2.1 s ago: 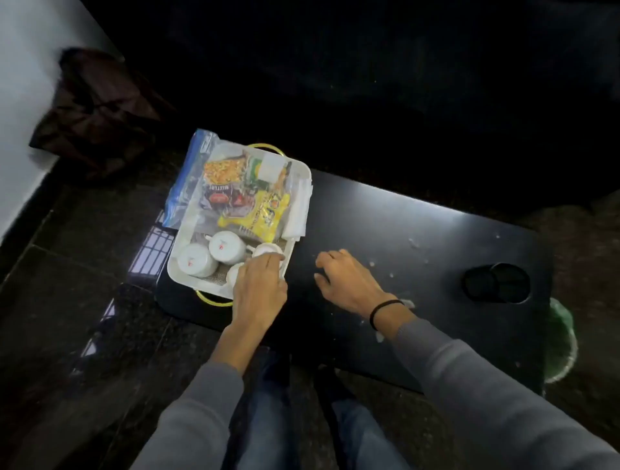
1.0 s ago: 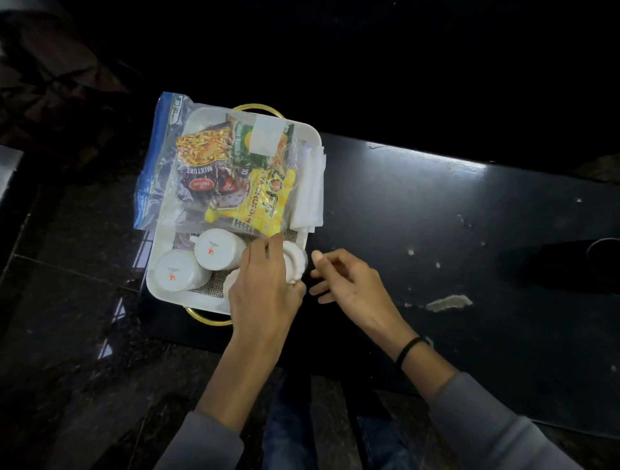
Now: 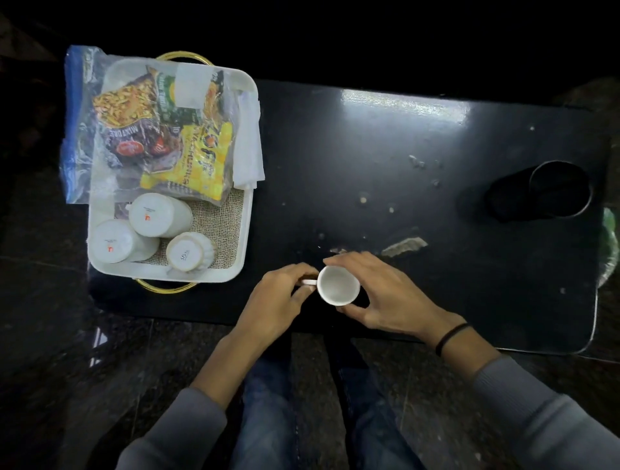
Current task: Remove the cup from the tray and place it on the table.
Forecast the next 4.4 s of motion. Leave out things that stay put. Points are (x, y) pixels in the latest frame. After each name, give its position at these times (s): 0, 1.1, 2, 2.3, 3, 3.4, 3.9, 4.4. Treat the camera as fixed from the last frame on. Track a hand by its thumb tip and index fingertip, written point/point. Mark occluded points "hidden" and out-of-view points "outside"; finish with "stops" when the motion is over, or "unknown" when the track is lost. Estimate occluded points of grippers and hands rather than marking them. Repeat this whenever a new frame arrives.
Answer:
small white fluted teacup: (190, 252) (190, 252) (220, 252) (269, 235) (414, 283) (393, 304) (395, 303) (400, 306)
left hand: (311, 286)/(318, 275) (235, 268)/(240, 243) (226, 271)/(191, 239) (276, 256)/(254, 218) (363, 263)/(368, 251) (370, 277)/(374, 262) (370, 271)/(374, 255) (298, 245)/(305, 232)
right hand: (336, 305)/(325, 259) (256, 276)/(252, 244) (224, 265)/(204, 228) (271, 266)/(255, 204) (404, 309)/(407, 260) (402, 325)/(392, 288) (380, 331)/(385, 276) (319, 264)/(322, 236)

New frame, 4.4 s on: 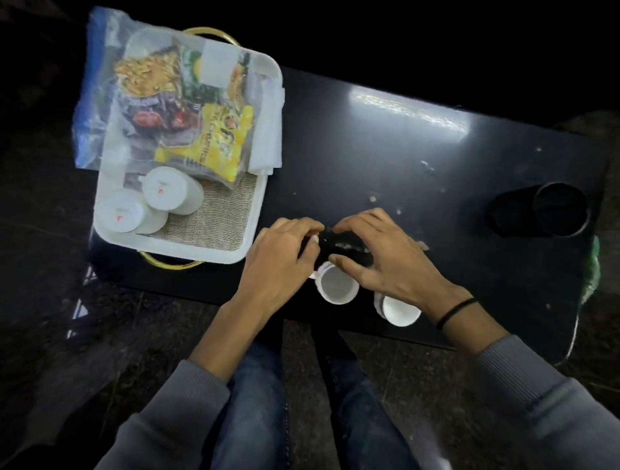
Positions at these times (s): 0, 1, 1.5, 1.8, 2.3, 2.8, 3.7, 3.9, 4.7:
plain white mug: (171, 191) (170, 186) (179, 181) (233, 184) (342, 196) (364, 217) (351, 220) (351, 220) (337, 218)
left hand: (314, 235)/(321, 224) (151, 217)/(138, 187) (147, 201)/(150, 165) (198, 169)/(208, 156) (312, 192)/(320, 177) (339, 211)/(344, 208) (326, 219)/(332, 218) (326, 219)/(330, 219) (249, 177)/(257, 169)
right hand: (333, 256)/(336, 230) (170, 213)/(166, 160) (169, 205)/(163, 152) (213, 195)/(228, 154) (354, 162)/(331, 179) (373, 188)/(350, 206) (371, 193)/(353, 211) (370, 195)/(354, 212) (275, 144)/(283, 163)

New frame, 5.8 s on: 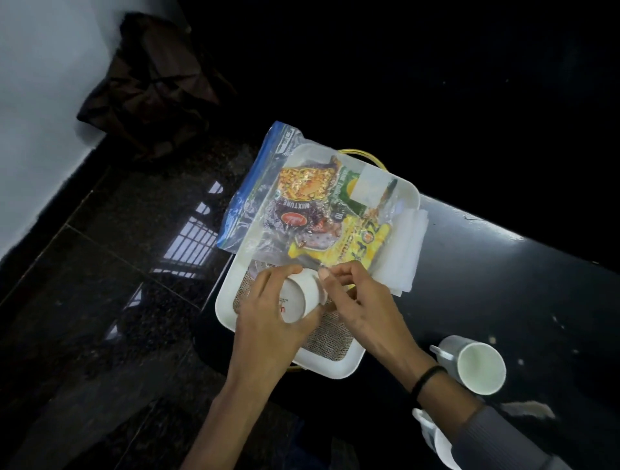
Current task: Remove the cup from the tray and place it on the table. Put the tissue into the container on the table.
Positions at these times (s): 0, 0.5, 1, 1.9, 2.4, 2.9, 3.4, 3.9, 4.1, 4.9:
plain white mug: (300, 296) (454, 307) (592, 371) (554, 405) (550, 410) (555, 419) stops
folded white tissue: (402, 250) (402, 250) (402, 250) (402, 250) (402, 250) (402, 250) (402, 250) (401, 249) (422, 252) (584, 315)
left hand: (321, 309)/(305, 269) (489, 329)/(456, 275) outside/(607, 349) (550, 422)/(554, 375) (538, 420)/(545, 373) (487, 357)/(490, 313) (394, 282)/(386, 234) (413, 297)/(392, 234) (430, 313)/(393, 230) (528, 321)/(554, 299)
right hand: (323, 269)/(327, 271) (493, 275)/(442, 289) outside/(572, 350) (545, 404)/(571, 395) (536, 393)/(582, 405) (501, 333)/(525, 331) (403, 245)/(428, 231) (403, 243)/(406, 245) (429, 248)/(428, 246) (588, 314)/(565, 311)

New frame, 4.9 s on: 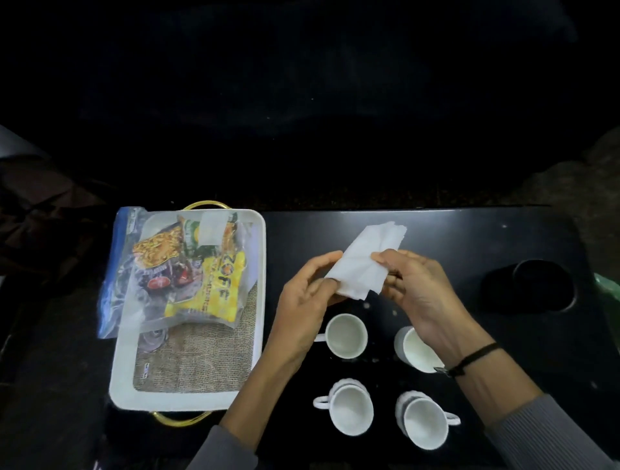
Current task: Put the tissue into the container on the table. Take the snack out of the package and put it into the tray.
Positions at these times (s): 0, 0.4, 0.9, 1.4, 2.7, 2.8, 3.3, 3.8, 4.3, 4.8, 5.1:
folded white tissue: (366, 260) (402, 267) (463, 283) (561, 283) (575, 291) (569, 284) (591, 270) (542, 282) hidden hidden hidden
clear zip bag with blue seal: (174, 273) (174, 273) (174, 273) (174, 273) (174, 273) (174, 273) (174, 273) (174, 273) (174, 273) (182, 264) (176, 264)
left hand: (335, 283)/(344, 257) (381, 277)/(389, 268) (428, 274)/(438, 268) (479, 272)/(482, 271) (488, 279)/(499, 281) (490, 279)/(501, 281) (484, 280)/(493, 279) (329, 275)/(339, 268) (129, 308)/(134, 298) (105, 293)/(101, 282) (108, 300)/(108, 283)
right hand: (373, 257)/(370, 260) (481, 238)/(442, 262) (481, 267)/(457, 275) (571, 286)/(566, 278) (583, 287)/(568, 280) (574, 286)/(567, 282) (549, 272)/(559, 260) (350, 277)/(350, 272) (155, 308)/(160, 300) (131, 299)/(133, 298) (108, 295)/(119, 296)

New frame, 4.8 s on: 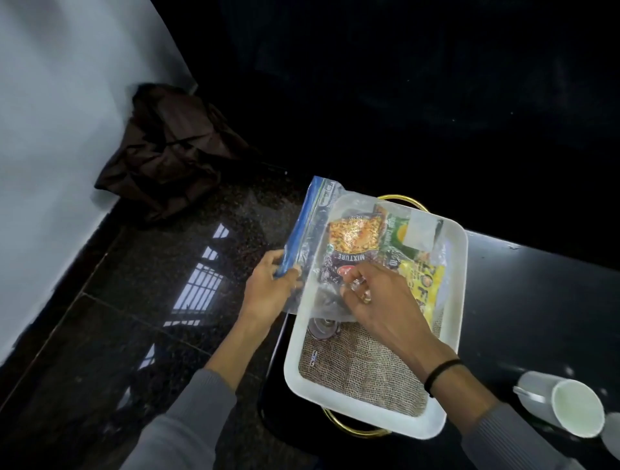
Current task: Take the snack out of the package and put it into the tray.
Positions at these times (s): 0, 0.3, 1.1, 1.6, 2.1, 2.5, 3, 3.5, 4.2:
clear zip bag with blue seal: (360, 254) (368, 255) (361, 256) (398, 259) (425, 271) (409, 275) (420, 287) (380, 293) (355, 332)
brown Mixture snack packet: (353, 245) (353, 245) (353, 245) (353, 245) (353, 245) (353, 245) (353, 245) (397, 287) (487, 262)
left hand: (299, 264)/(286, 250) (307, 274)/(305, 256) (349, 263)/(298, 192) (382, 215)/(369, 219) (405, 233)/(400, 217) (341, 228)/(350, 237) (364, 265)/(374, 281) (325, 264)/(336, 282) (296, 285)/(299, 308)
right hand: (345, 285)/(346, 284) (332, 275)/(335, 278) (404, 246)/(402, 246) (442, 250)/(439, 248) (434, 244)/(399, 245) (464, 244)/(457, 258) (531, 234)/(502, 239) (433, 293)/(427, 263) (478, 263)/(514, 244)

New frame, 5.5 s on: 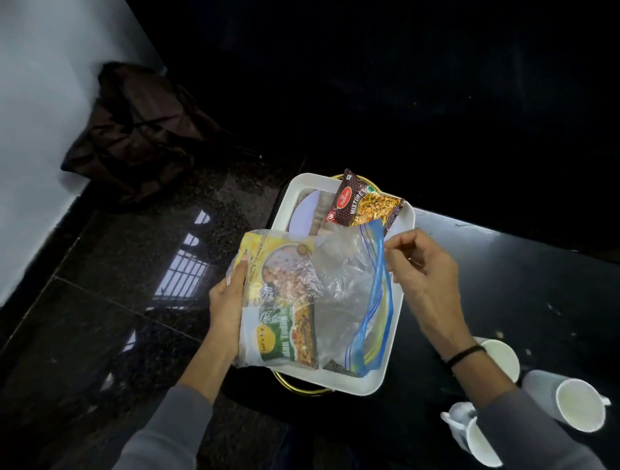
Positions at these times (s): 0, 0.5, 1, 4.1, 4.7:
clear zip bag with blue seal: (312, 298) (319, 296) (321, 288) (328, 300) (271, 314)
green snack packet: (281, 335) (305, 307) (328, 279) hidden (350, 261)
yellow soya chunks packet: (278, 266) (278, 266) (278, 266) (360, 293) (406, 303)
left hand: (246, 262)/(254, 279) (254, 254)/(261, 267) (259, 250)/(261, 257) (277, 272)/(290, 275) (222, 275)/(233, 283)

